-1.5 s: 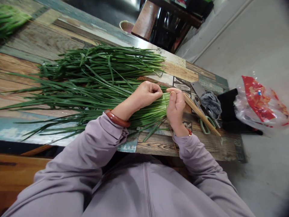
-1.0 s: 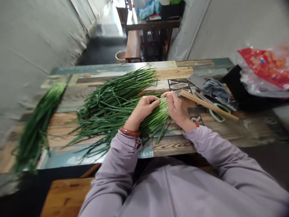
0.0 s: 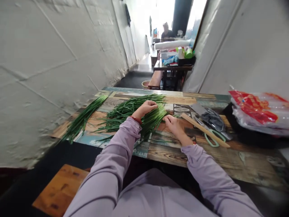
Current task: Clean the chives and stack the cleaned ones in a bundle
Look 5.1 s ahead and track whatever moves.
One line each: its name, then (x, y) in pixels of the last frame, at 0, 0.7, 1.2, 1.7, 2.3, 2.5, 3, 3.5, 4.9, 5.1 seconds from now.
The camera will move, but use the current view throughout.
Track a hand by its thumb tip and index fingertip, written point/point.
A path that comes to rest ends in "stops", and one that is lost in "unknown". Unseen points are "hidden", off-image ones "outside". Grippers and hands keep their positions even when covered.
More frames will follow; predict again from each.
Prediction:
left hand: (159, 106)/(158, 107) (164, 119)/(167, 121) (164, 113)/(163, 115) (162, 112)/(164, 115) (162, 113)/(164, 116) (167, 124)/(168, 124) (154, 105)/(155, 103) (157, 106)/(157, 110) (159, 113)/(162, 105) (159, 112)/(161, 103)

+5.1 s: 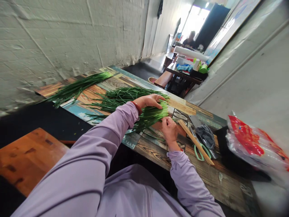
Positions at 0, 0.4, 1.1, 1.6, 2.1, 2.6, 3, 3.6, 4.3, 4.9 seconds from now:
skewered bunch of chives: (145, 118) (146, 116) (146, 116) (146, 116) (147, 116) (147, 116) (139, 117) (134, 113) (135, 115) (150, 108)
left hand: (161, 108)/(165, 102) (162, 106)/(164, 100) (162, 106)/(165, 100) (163, 103)/(161, 104) (163, 104)/(161, 104) (164, 104)/(162, 105) (153, 102)/(152, 98) (157, 112)/(159, 101) (158, 129)/(162, 115) (117, 115)/(115, 98)
right hand: (164, 118)/(162, 122) (164, 118)/(162, 122) (164, 118)/(162, 122) (165, 118)/(162, 122) (165, 118)/(163, 122) (165, 117)/(163, 123) (165, 118)/(162, 123) (165, 117)/(162, 124) (168, 115)/(166, 119) (189, 93)/(184, 98)

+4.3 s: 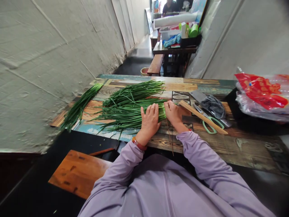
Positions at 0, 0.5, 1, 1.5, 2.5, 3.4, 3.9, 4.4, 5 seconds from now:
skewered bunch of chives: (133, 115) (132, 104) (79, 78) (12, 155) (81, 101) (86, 101) (85, 101) (86, 97) (60, 100)
left hand: (160, 119)/(158, 104) (111, 123)/(103, 108) (91, 101)/(83, 77) (69, 147)/(95, 129) (84, 95)/(84, 92) (99, 96)/(90, 89) (99, 93)/(93, 91) (92, 83)/(92, 88) (72, 88)/(77, 86)
right hand: (165, 102)/(164, 107) (169, 73)/(169, 80) (93, 4)/(120, 23) (37, 95)/(62, 97) unknown

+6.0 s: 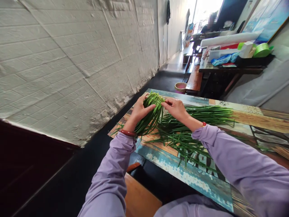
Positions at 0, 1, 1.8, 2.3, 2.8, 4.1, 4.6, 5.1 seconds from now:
skewered bunch of chives: (148, 119) (131, 118) (140, 117) stops
small bunch of loose chives: (190, 143) (190, 143) (190, 143) (200, 135) (197, 137) (200, 142) stops
bundle of bamboo skewers: hidden outside outside outside outside outside (266, 150) (269, 150)
right hand: (162, 103)/(165, 108) (188, 102)/(185, 96) (258, 145)/(250, 141) outside outside outside/(286, 154) (288, 160)/(283, 148) (287, 160)/(281, 153)

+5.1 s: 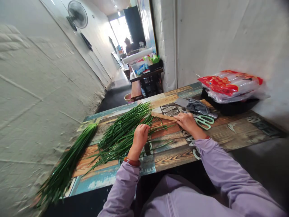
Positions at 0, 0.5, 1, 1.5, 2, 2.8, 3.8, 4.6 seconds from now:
small bunch of loose chives: (124, 145) (124, 145) (124, 145) (127, 144) (130, 145) (126, 142) stops
bundle of bamboo skewers: (174, 119) (181, 115) (181, 112) stops
single bamboo skewer: (160, 122) (145, 125) (155, 133) (171, 118) (176, 115) (181, 119) (180, 120) (169, 129)
left hand: (148, 127)/(150, 130) (129, 134)/(131, 136) (146, 135)/(148, 138) (145, 131)/(143, 125) (153, 139)/(152, 135) (142, 130)/(142, 127) (141, 126)/(142, 126) (146, 126)/(146, 126)
right hand: (177, 121)/(174, 119) (185, 114)/(183, 112) (161, 135)/(156, 130) (174, 117)/(172, 117) (178, 115)/(176, 113) (179, 112)/(177, 112) (166, 113)/(166, 112) (156, 120)/(157, 123)

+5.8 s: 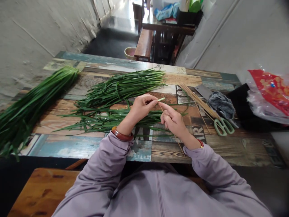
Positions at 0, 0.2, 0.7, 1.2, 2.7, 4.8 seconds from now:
single chive stalk: (144, 105) (146, 106) (146, 106) (146, 106) (145, 108) (149, 109)
right hand: (163, 115)/(157, 103) (163, 112)/(157, 104) (164, 112)/(159, 104) (164, 111)/(158, 104) (162, 107)/(161, 110) (164, 110)/(159, 108)

